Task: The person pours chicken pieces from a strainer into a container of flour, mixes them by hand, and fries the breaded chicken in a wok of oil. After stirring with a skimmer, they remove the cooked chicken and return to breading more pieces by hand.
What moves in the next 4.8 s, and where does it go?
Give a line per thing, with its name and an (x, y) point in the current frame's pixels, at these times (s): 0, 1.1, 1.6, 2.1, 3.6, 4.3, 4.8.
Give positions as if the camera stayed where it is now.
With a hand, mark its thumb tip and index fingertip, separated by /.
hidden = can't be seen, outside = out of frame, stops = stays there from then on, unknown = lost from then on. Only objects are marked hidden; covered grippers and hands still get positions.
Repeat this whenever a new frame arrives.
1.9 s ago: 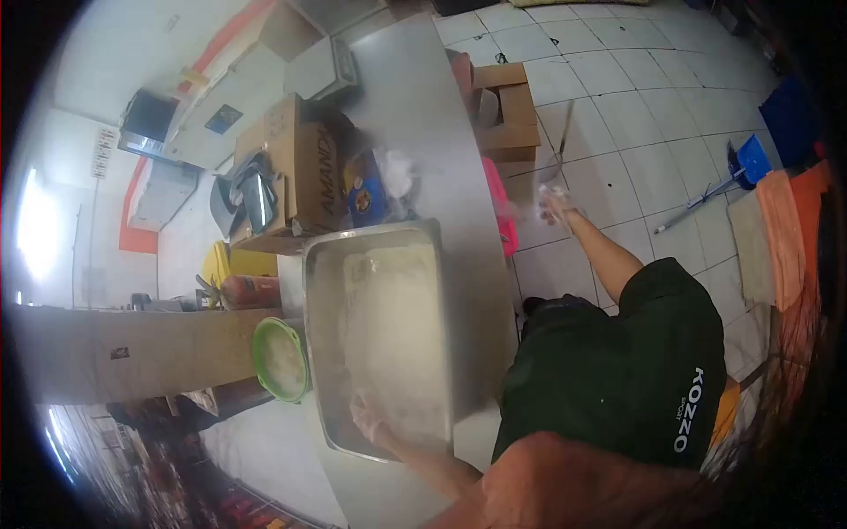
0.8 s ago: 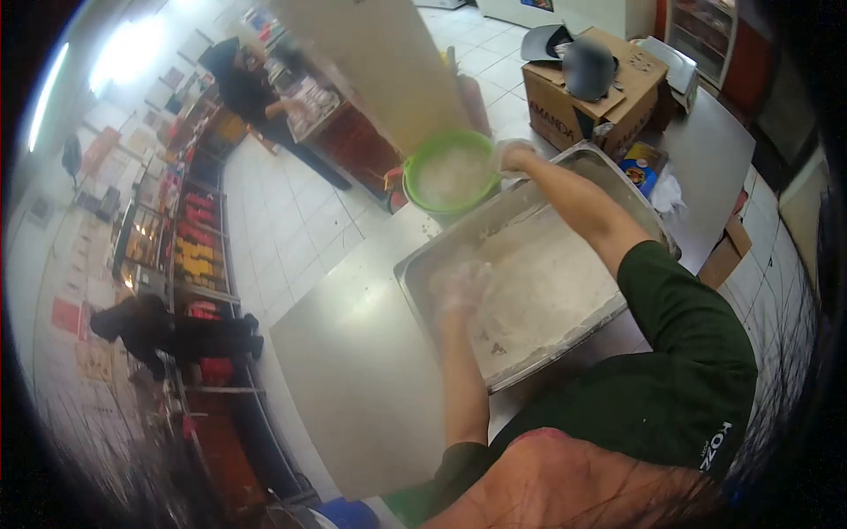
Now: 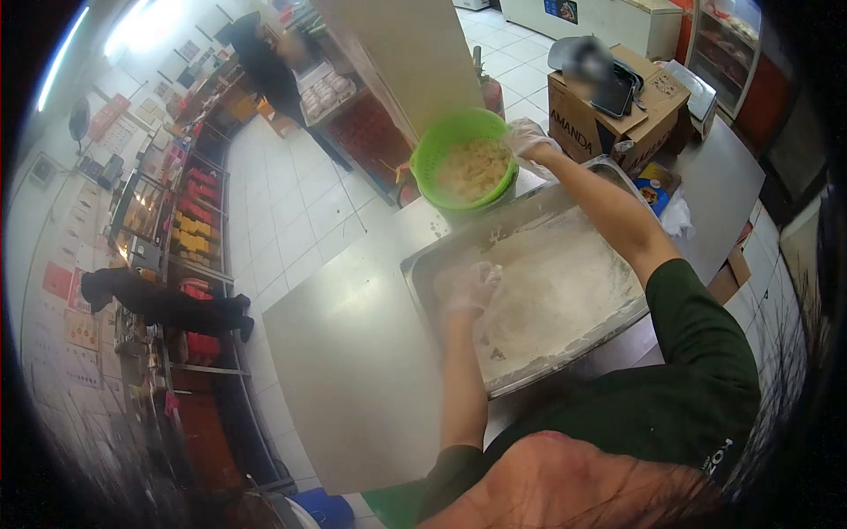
green plastic colander: (466, 161) (456, 128) (456, 130) (454, 142) (464, 130) (477, 166) (529, 247)
pile of raw chicken pieces: (472, 171) (462, 132) (463, 136) (464, 147) (475, 145) (487, 173) (521, 239)
left hand: (497, 274)/(482, 268) (496, 270)/(483, 268) (495, 271)/(483, 267) (491, 268)/(479, 266) (493, 270)/(480, 268) (497, 263)/(492, 261) (495, 252)/(520, 238)
right hand: (507, 146)/(511, 142) (496, 107)/(503, 108) (495, 104)/(499, 97) (485, 105)/(493, 107) (503, 99)/(508, 100) (522, 130)/(522, 122) (584, 262)/(587, 256)

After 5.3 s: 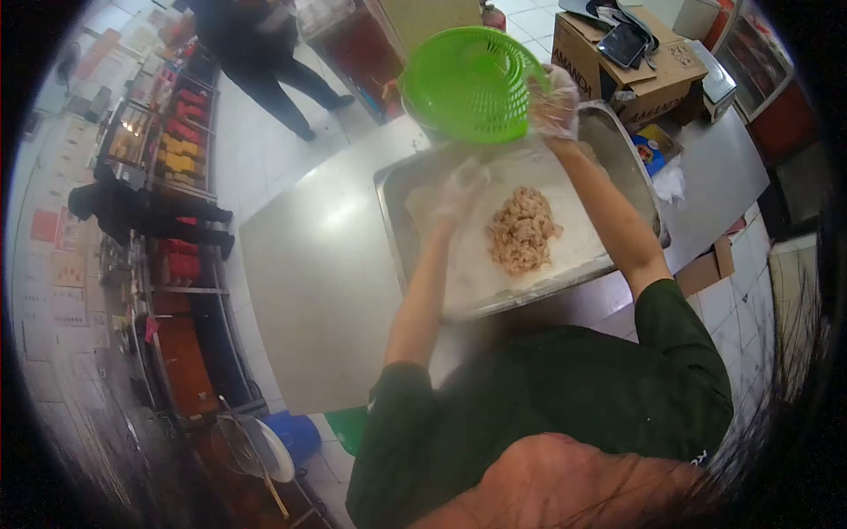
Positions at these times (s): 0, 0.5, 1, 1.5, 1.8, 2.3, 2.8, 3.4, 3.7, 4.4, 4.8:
green plastic colander: (474, 86) (455, 95) stops
pile of raw chicken pieces: (523, 230) (523, 230) (518, 306) (517, 315) (507, 285) (510, 305) (517, 303) (514, 289) (511, 289) stops
left hand: (488, 172)/(480, 161) (484, 211)/(462, 197) (517, 268)/(517, 270) (484, 305)/(482, 292) (495, 275)/(487, 273) (488, 262)/(477, 257) (476, 316)/(464, 306) (453, 275)/(447, 280) (483, 249)/(491, 259) (495, 295)/(492, 297) (462, 272)/(447, 265)
right hand: (532, 83)/(540, 75) (541, 158)/(548, 156) (507, 266)/(505, 253) (525, 304)/(532, 300) (516, 290)/(514, 281) (484, 291)/(477, 265) (550, 298)/(562, 275) (545, 247)/(557, 241) (480, 287)/(486, 275) (499, 320)/(515, 300) (529, 244)/(543, 220)

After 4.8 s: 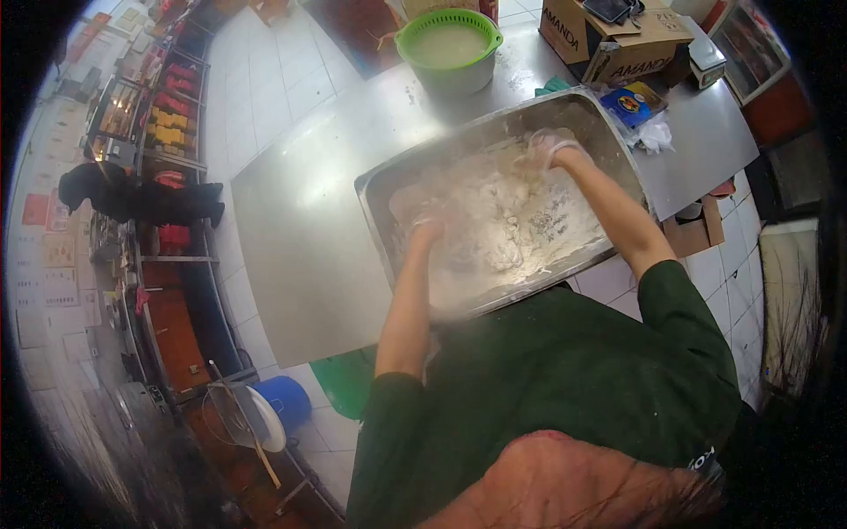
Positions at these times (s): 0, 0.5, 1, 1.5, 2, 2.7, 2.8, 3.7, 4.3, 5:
pile of raw chicken pieces: (500, 214) (484, 206) (500, 234) (510, 219) (506, 225) (494, 226) (488, 209) (510, 221) (499, 223) (511, 217)
left hand: (453, 205)/(438, 202) (449, 179)/(462, 192) (475, 184)/(484, 195) (450, 198)/(443, 193) (497, 229)/(493, 232) (469, 179)/(477, 191) (469, 180)/(472, 183) (494, 210)/(492, 221) (469, 178)/(470, 187) (487, 243)/(473, 241)
right hand: (519, 173)/(533, 154) (496, 184)/(489, 182) (477, 219)/(480, 201) (524, 184)/(507, 178) (504, 255)/(511, 238) (474, 206)/(473, 195) (475, 193)/(476, 181) (486, 227)/(486, 214) (472, 209)/(484, 196) (507, 247)/(511, 226)

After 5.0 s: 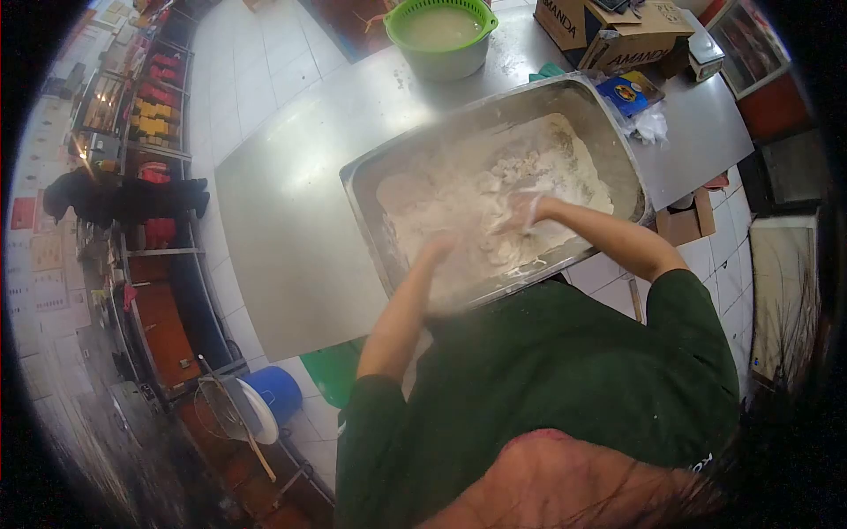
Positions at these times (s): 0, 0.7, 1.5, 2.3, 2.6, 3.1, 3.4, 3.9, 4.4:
pile of raw chicken pieces: (503, 205) (506, 204) (483, 199) (497, 204) (496, 196) (481, 187) (500, 205) (489, 222) (489, 222)
left hand: (479, 232)/(463, 229) (432, 169)/(411, 173) (451, 162)/(443, 160) (476, 215)/(471, 223) (447, 178)/(439, 174) (443, 157)/(440, 170) (451, 191)/(440, 181) (472, 199)/(471, 181) (470, 175)/(464, 153)
right hand: (500, 237)/(503, 214) (507, 158)/(516, 140) (474, 181)/(470, 163) (472, 228)/(473, 224) (522, 163)/(533, 149) (478, 170)/(496, 158) (509, 185)/(516, 173) (526, 189)/(509, 173) (515, 163)/(501, 174)

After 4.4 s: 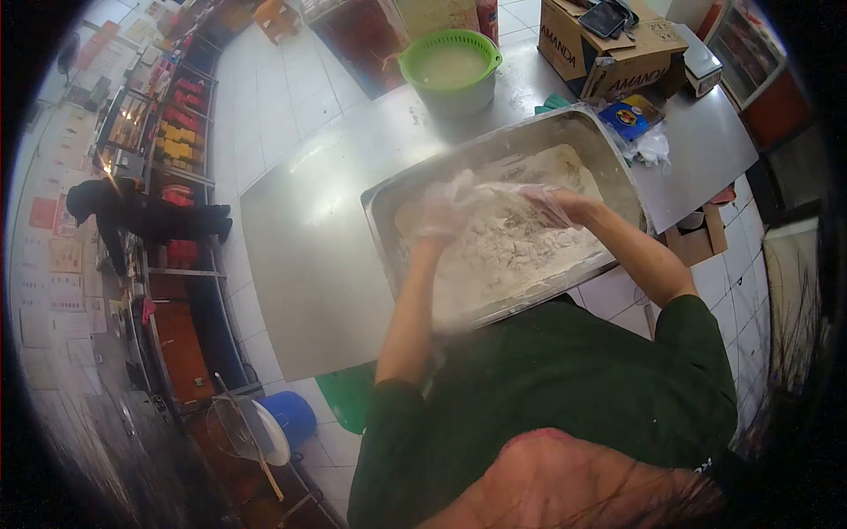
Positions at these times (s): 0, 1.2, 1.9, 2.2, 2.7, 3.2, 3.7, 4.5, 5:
orange plastic stool: hidden hidden (444, 497) (444, 497) (444, 497) (444, 497) (448, 527) hidden hidden
left hand: (478, 205)/(473, 185) (489, 235)/(494, 230) (450, 303)/(458, 286) (448, 369)/(451, 360) (434, 497)/(434, 491) (405, 524)/(403, 518) (433, 527)/(437, 522) outside outside
right hand: (519, 192)/(506, 203) (511, 227)/(497, 221) (517, 208)/(508, 204) (511, 228)/(497, 215) (415, 459)/(407, 452) (430, 419)/(436, 415) (327, 514)/(329, 508) outside outside

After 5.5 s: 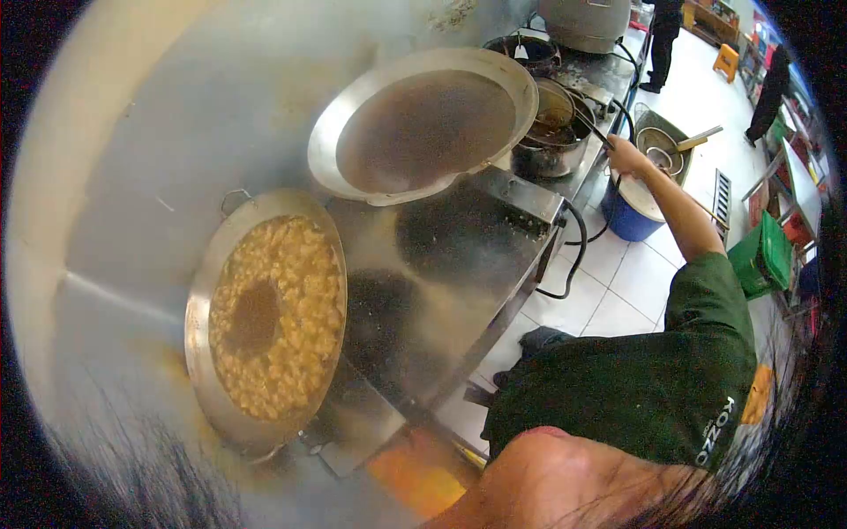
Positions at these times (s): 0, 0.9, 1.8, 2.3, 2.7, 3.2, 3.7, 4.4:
metal mesh skimmer: (553, 106) (352, 61) (231, 332) (227, 364) (257, 311) (301, 305) (264, 311) (209, 315)
batch of golden breaded chicken pieces: (278, 315) (278, 315) (283, 347) (271, 356) (257, 370) (257, 362) (263, 340) (268, 339)
left hand: (389, 395)/(389, 390) (472, 434)/(473, 434) (512, 442)/(514, 438) (511, 440)/(513, 438) (506, 442)/(510, 441) (504, 439)/(508, 438) (504, 443)/(508, 438) (516, 441)/(514, 435)
right hand: (605, 153)/(605, 150) (474, 52)/(466, 42) (245, 311)/(244, 309) (276, 301)/(261, 307) (250, 238)/(230, 238) (294, 266)/(282, 269) (272, 294)/(256, 295) (226, 282)/(211, 284)

